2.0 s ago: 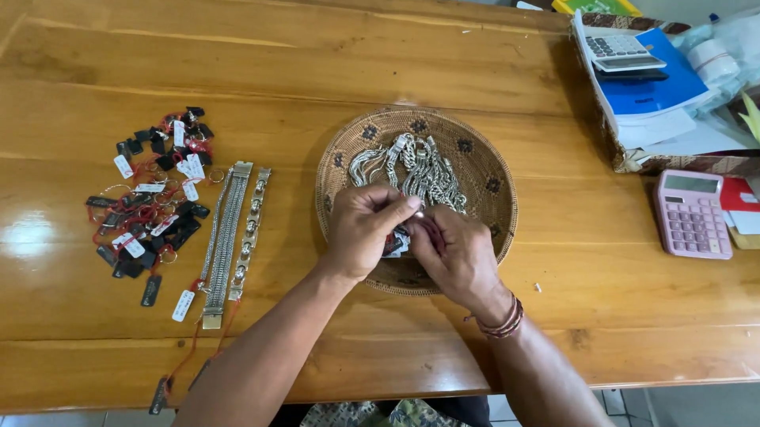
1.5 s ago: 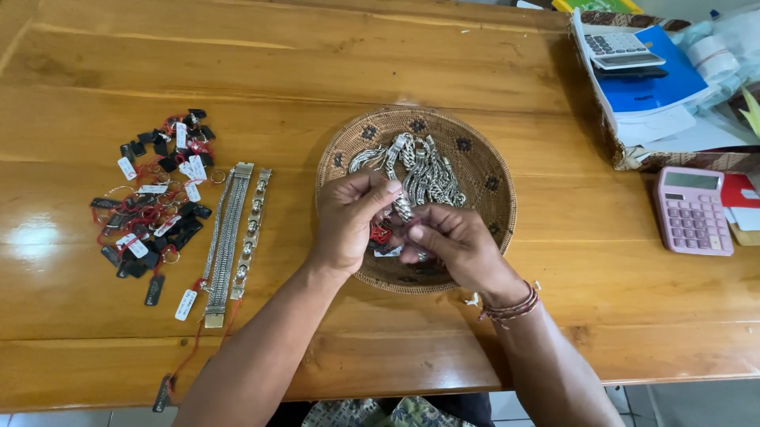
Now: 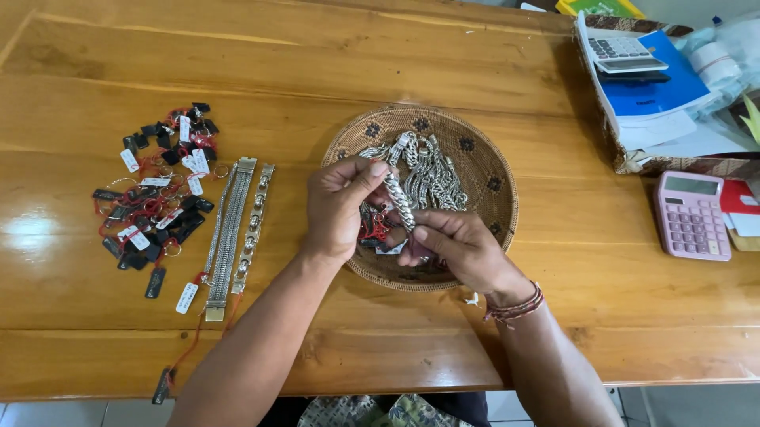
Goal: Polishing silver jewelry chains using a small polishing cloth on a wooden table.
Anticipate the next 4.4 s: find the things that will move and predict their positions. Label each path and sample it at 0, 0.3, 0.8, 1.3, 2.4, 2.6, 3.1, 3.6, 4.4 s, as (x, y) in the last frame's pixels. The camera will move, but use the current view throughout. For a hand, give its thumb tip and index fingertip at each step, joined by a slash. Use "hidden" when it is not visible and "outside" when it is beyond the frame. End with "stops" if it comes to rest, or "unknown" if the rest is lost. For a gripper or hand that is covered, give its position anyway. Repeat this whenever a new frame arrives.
silver curb chain bracelet: (401, 206) (410, 203) (404, 202) (392, 194) (373, 184) (376, 181) (371, 185) (389, 210) (389, 235)
maroon polishing cloth: (418, 246) (422, 238) (419, 237) (418, 251) (419, 239) (415, 226) (400, 266) (400, 266) (427, 238)
left hand: (385, 165)/(386, 179) (391, 171)/(397, 180) (386, 165)/(395, 172) (359, 148)/(371, 156) (318, 129)/(331, 137) (329, 132)/(341, 140) (309, 123)/(323, 131) (371, 142)/(383, 157) (395, 180)/(389, 187)
right hand: (410, 224)/(394, 238) (431, 208)/(417, 240) (425, 212)/(413, 245) (416, 230)/(407, 246) (426, 242)/(408, 236) (424, 233)/(407, 227) (426, 231)/(405, 211) (406, 260)/(398, 231) (439, 209)/(425, 211)

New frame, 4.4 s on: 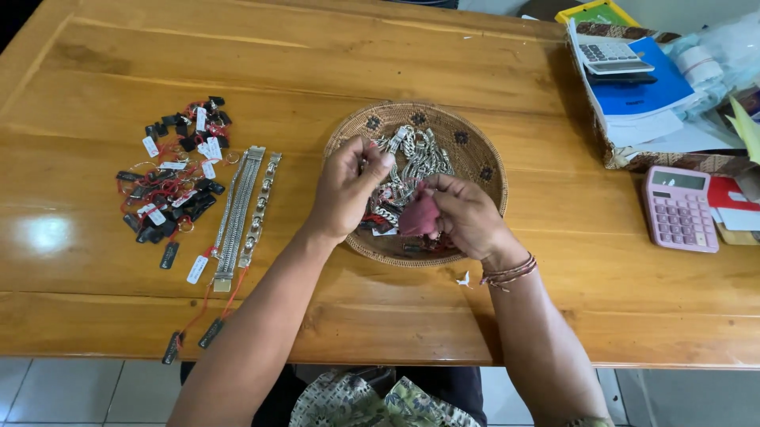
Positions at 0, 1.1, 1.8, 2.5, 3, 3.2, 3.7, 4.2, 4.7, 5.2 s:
silver curb chain bracelet: (382, 209) (388, 197) (399, 206) (392, 207) (416, 221) (415, 223) (401, 210) (415, 222) (402, 229) (400, 210)
maroon polishing cloth: (419, 216) (414, 212) (424, 185) (416, 202) (421, 184) (420, 182) (443, 168) (420, 185) (410, 187) (434, 193)
left hand: (389, 157)/(384, 165) (381, 166)/(397, 168) (362, 199)/(361, 198) (385, 179)/(390, 180) (414, 203)/(423, 205) (416, 211)/(426, 209) (397, 202)/(409, 205) (417, 229)/(424, 219) (415, 224)/(421, 210) (407, 217)/(412, 202)
right hand: (430, 190)/(418, 192) (414, 206)/(406, 204) (425, 183)/(422, 181) (414, 211)/(415, 206) (416, 188)/(415, 196) (419, 185)/(421, 205) (447, 168)/(436, 179) (421, 186)/(425, 198) (401, 199)/(407, 195) (436, 177)/(425, 185)

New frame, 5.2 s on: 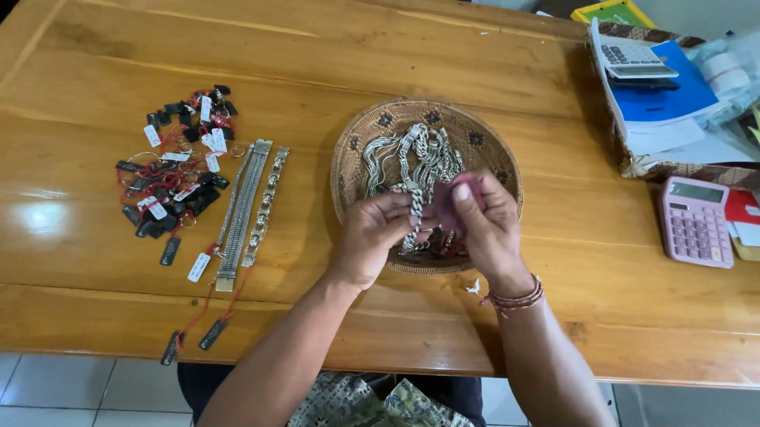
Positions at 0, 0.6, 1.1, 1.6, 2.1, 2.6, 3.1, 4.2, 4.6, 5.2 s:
silver curb chain bracelet: (414, 216) (408, 223) (418, 186) (417, 187) (412, 193) (418, 210) (408, 195) (393, 192) stops
maroon polishing cloth: (452, 200) (426, 215) (417, 218) (423, 208) (422, 220) (416, 218) (417, 232) (415, 212) stops
left hand: (422, 224)/(428, 209) (411, 186)/(417, 187) (423, 175)/(425, 177) (417, 181)/(420, 193) (409, 176)/(414, 185) (423, 185)/(425, 200) (400, 168)/(407, 182) (382, 158)/(389, 167) (380, 158)/(387, 168) (374, 154)/(383, 157)
right hand: (455, 184)/(443, 192) (421, 206)/(427, 207) (422, 206)/(412, 216) (421, 199)/(410, 208) (422, 198)/(412, 220) (424, 194)/(406, 215) (420, 203)/(407, 222) (401, 212)/(399, 226) (399, 223)/(392, 211) (407, 218)/(400, 225)

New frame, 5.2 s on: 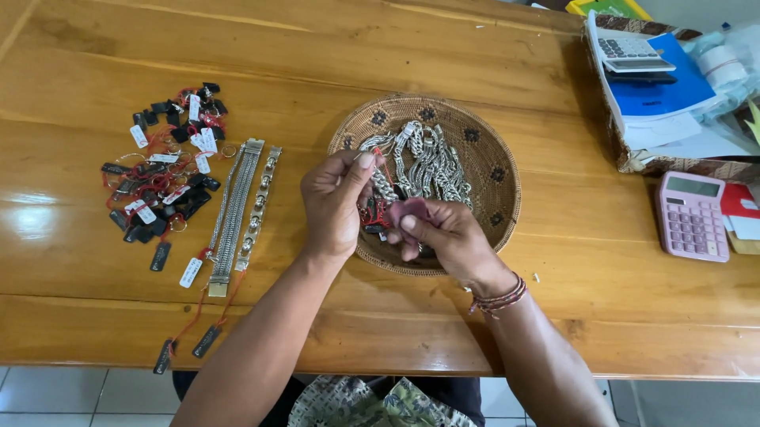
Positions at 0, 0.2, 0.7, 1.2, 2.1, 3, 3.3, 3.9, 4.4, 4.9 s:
silver curb chain bracelet: (386, 191) (391, 187) (384, 184) (379, 191) (375, 187) (402, 209) (413, 202) (404, 198) stops
maroon polishing cloth: (410, 215) (420, 197) (412, 211) (411, 221) (418, 216) (440, 209) (435, 211) (413, 220) (415, 219) (410, 233)
left hand: (368, 155)/(378, 157) (378, 159)/(389, 159) (365, 153)/(376, 153) (350, 146)/(364, 148) (340, 139)/(352, 143) (381, 177)/(387, 162) (409, 185)/(421, 225) (409, 182)/(429, 179) (402, 176)/(422, 173) (400, 177)/(419, 166)
right hand: (403, 220)/(396, 227) (411, 207)/(406, 229) (405, 209)/(398, 228) (395, 231)/(388, 234) (402, 229)/(393, 240) (424, 225)/(416, 214) (421, 226)/(407, 218) (404, 221)/(403, 200) (400, 215)/(396, 204) (412, 215)/(400, 214)

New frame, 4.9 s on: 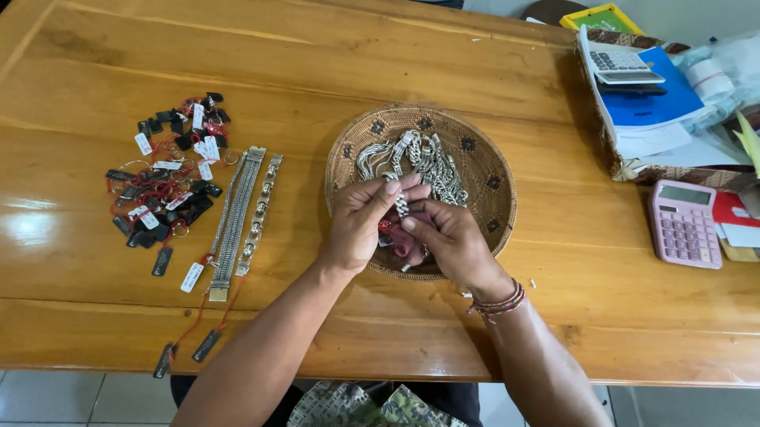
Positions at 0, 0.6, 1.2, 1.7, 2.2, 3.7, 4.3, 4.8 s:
silver curb chain bracelet: (401, 205) (398, 203) (391, 186) (387, 193) (371, 181) (365, 172) stops
maroon polishing cloth: (408, 240) (401, 241) (397, 216) (396, 237) (391, 220) (425, 223) (407, 231) (410, 227)
left hand: (399, 185)/(417, 174) (385, 176)/(405, 163) (384, 174)/(402, 154) (369, 165)/(387, 147) (351, 154)/(368, 140) (383, 186)/(341, 117) stops
right hand: (411, 223)/(399, 221) (402, 225)/(393, 230) (411, 208)/(400, 222) (404, 232)/(391, 232) (403, 231)/(391, 238) (427, 199)/(433, 205) (387, 235)/(402, 212) (398, 218)/(394, 239)

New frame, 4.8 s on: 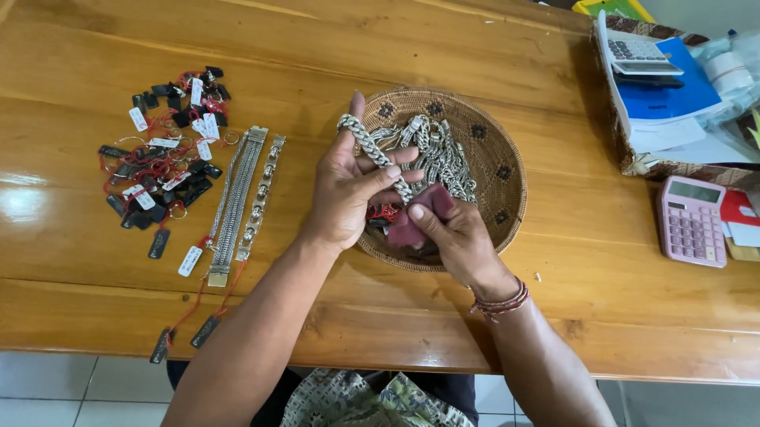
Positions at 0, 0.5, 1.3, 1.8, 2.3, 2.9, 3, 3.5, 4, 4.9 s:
silver curb chain bracelet: (379, 158) (375, 160) (375, 158) (375, 154) (383, 158) (387, 158) (388, 159) (375, 170) (355, 185) (267, 206)
maroon polishing cloth: (420, 216) (415, 231) (414, 228) (427, 216) (423, 214) (427, 218) (432, 207) (442, 216) (435, 233) hidden
left hand: (397, 172)/(353, 100) (388, 164)/(340, 92) (384, 159)/(337, 91) (398, 171)/(358, 98) (407, 174)/(371, 99) (400, 162)/(391, 105) (405, 166)/(403, 118) (342, 123)/(363, 104) (294, 137)/(324, 142) (248, 285)/(252, 285)
right hand: (409, 206)/(403, 228) (399, 230)/(399, 222) (404, 221)/(401, 212) (417, 201)/(407, 212) (406, 213)/(400, 220) (404, 210)/(404, 224) (416, 201)/(409, 219) (422, 221)/(419, 230) (419, 222)/(411, 223) (288, 146)/(290, 144)

